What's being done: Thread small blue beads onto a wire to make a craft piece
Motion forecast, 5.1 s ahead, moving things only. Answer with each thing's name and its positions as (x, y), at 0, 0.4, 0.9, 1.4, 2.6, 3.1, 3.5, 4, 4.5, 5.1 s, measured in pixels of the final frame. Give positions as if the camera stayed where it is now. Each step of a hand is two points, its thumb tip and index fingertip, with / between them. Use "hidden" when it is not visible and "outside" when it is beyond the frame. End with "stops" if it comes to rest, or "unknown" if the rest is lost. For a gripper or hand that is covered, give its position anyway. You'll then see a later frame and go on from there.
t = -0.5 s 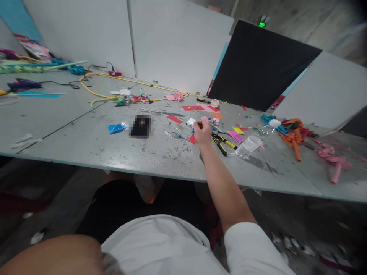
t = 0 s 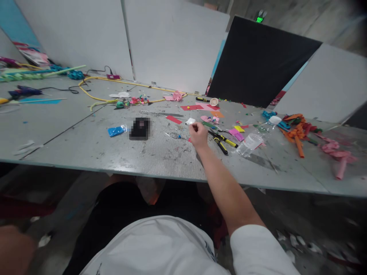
clear plastic bag of white clay: (191, 121) (191, 121) (188, 122) (187, 119) (164, 131) (166, 131) (165, 131) (167, 132) (169, 132) (169, 134)
right hand: (190, 125)/(190, 128) (184, 126)/(185, 129) (188, 126)/(189, 124) (192, 118)/(190, 121) (169, 145)/(168, 145) (167, 137)/(171, 143) (169, 140)/(172, 144) (171, 140)/(172, 144) (170, 144)/(174, 148) (172, 144)/(179, 149)

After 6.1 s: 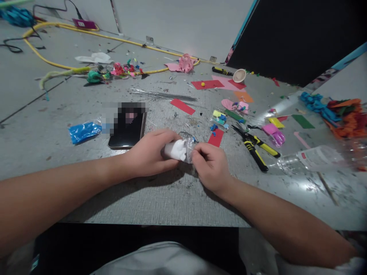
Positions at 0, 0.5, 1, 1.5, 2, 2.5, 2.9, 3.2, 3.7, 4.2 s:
clear plastic bag of white clay: (178, 150) (176, 146) (172, 150) (172, 152) (173, 153) (174, 156) (176, 154) (173, 146) (166, 133) (168, 124)
left hand: (178, 159)/(181, 146) (177, 153)/(181, 143) (177, 157)/(178, 148) (173, 159)/(176, 148) (173, 160)/(176, 151) (178, 163)/(182, 154) (188, 167)/(183, 156) (186, 156)/(179, 148) (172, 138)/(170, 123) (176, 145)/(177, 142)
right hand: (192, 153)/(196, 164) (189, 148)/(186, 147) (181, 155)/(175, 153) (175, 161)/(172, 157) (178, 162)/(179, 163) (178, 161)/(178, 166) (183, 155)/(182, 160) (193, 143)/(193, 144) (187, 145)/(183, 145) (176, 156)/(187, 159)

